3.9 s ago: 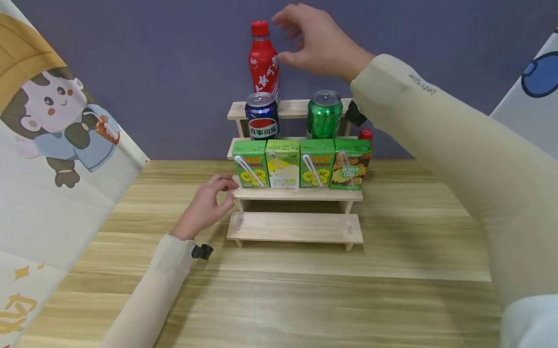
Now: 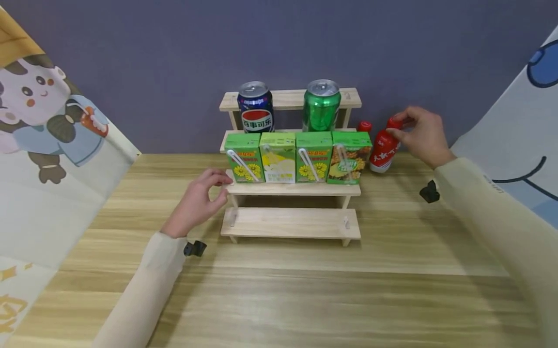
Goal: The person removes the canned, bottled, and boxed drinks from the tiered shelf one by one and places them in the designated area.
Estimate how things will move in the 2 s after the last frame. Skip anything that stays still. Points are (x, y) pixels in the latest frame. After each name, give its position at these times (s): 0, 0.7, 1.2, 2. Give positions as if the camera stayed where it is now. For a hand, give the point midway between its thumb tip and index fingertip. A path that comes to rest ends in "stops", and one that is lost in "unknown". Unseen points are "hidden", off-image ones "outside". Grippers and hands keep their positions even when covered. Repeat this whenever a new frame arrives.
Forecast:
right hand: (396, 126) (392, 129) (394, 105) (329, 96)

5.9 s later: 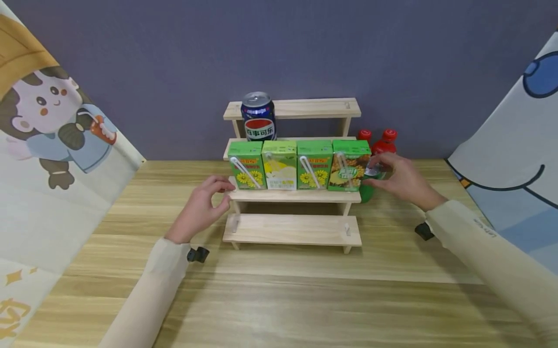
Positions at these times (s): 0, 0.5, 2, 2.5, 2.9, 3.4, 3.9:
blue Pepsi can: (259, 118) (259, 118) (259, 118) (258, 118) (257, 118) (258, 117) (278, 90)
right hand: (371, 175) (382, 169) (283, 113) (258, 111) (252, 112) (253, 111) (278, 75)

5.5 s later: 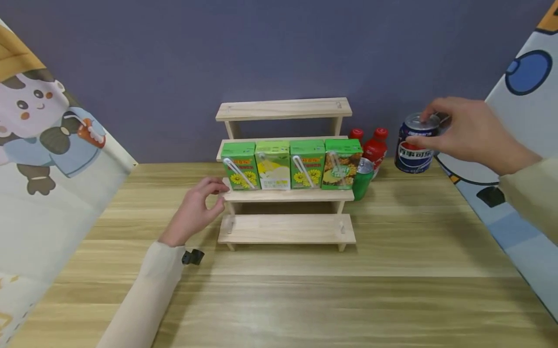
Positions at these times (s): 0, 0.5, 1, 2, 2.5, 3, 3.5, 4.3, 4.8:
blue Pepsi can: (417, 144) (396, 175) (386, 176) (385, 166) stops
green drink carton with orange picture: (341, 164) (341, 164) (341, 164) (341, 164) (341, 164) (342, 164) (379, 169) (386, 191) (374, 200)
right hand: (423, 133) (402, 170) (393, 169) (381, 150) (357, 154) (355, 153) (401, 162) (405, 187) (389, 197)

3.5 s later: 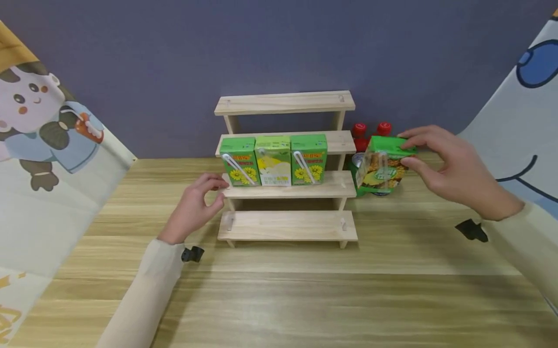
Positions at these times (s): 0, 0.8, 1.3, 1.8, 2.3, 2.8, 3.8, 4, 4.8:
green drink carton with orange picture: (384, 165) (390, 188) (377, 197) (371, 194) stops
green chrysanthemum tea carton: (309, 159) (309, 159) (309, 159) (309, 159) (309, 159) (309, 159) (309, 160) (312, 160) (377, 146)
right hand: (407, 159) (411, 185) (393, 194) (384, 193) (384, 190) (376, 161) (317, 153) (320, 154) (398, 142)

